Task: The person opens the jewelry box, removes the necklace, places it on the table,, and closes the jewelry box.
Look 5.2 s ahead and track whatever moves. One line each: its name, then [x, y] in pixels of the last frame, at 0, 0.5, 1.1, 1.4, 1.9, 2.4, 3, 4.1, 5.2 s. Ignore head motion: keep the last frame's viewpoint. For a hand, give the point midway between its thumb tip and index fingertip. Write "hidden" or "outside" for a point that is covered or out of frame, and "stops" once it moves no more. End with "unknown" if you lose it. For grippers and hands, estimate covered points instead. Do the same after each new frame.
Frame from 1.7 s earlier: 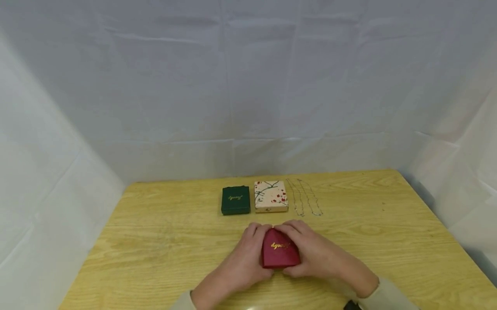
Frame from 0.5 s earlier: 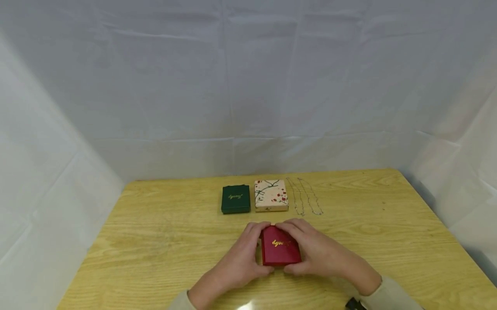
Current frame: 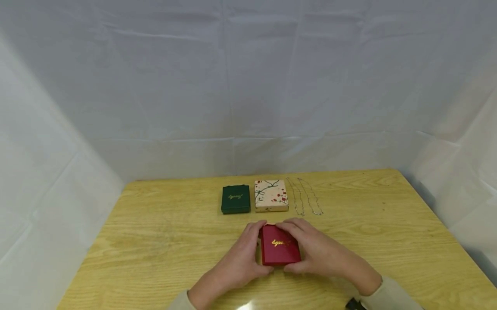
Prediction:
red jewelry box lid: [280, 245] [280, 244] [280, 245] [280, 244] [280, 243] [280, 241] [280, 243] [281, 240] [305, 236]

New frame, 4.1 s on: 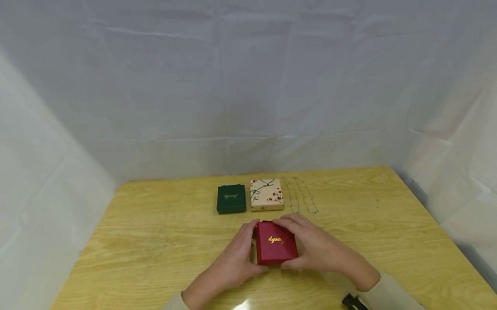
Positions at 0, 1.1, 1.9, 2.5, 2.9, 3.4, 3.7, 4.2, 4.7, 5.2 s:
red jewelry box lid: [276, 241] [297, 237] [321, 237] [334, 239] [343, 243] [353, 249] [352, 250] stops
red jewelry box base: [259, 256] [267, 256] [268, 263] [267, 265] [269, 268] [269, 273] stops
black necklace display pad: hidden [267, 246] [267, 253] stops
silver necklace with sparkling pendant: hidden [269, 247] [269, 254] stops
left hand: [257, 240] [253, 243] [254, 251] stops
right hand: [269, 241] [292, 235] [310, 238] [325, 240] [334, 242] [345, 245] [346, 247] [329, 236] [298, 233] [275, 241]

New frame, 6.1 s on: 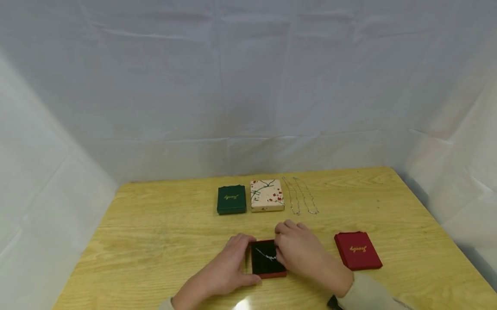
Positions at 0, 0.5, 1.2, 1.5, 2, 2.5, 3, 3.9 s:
black necklace display pad: [266, 257] [266, 257] [267, 258] [268, 257] [268, 256] [268, 251] [268, 247] [268, 244]
silver necklace with sparkling pendant: [270, 257] [270, 257] [270, 259] [269, 262] [269, 260] [269, 255] [270, 250] [269, 248]
left hand: [254, 256] [254, 256] [254, 257] [254, 256] [254, 257] [253, 257] [251, 249] [252, 240]
right hand: [271, 245] [271, 244] [273, 247] [269, 244] [267, 241] [269, 234] [270, 229] [270, 226]

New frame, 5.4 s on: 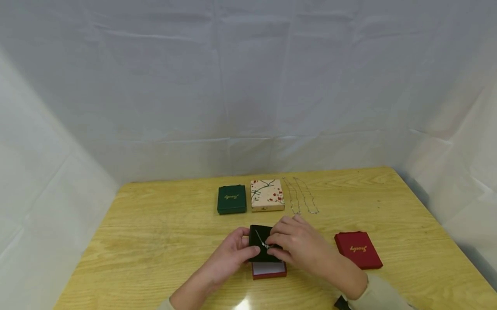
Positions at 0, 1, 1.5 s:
silver necklace with sparkling pendant: [266, 245] [262, 233] [261, 225]
right hand: [261, 245] [259, 229] [258, 221]

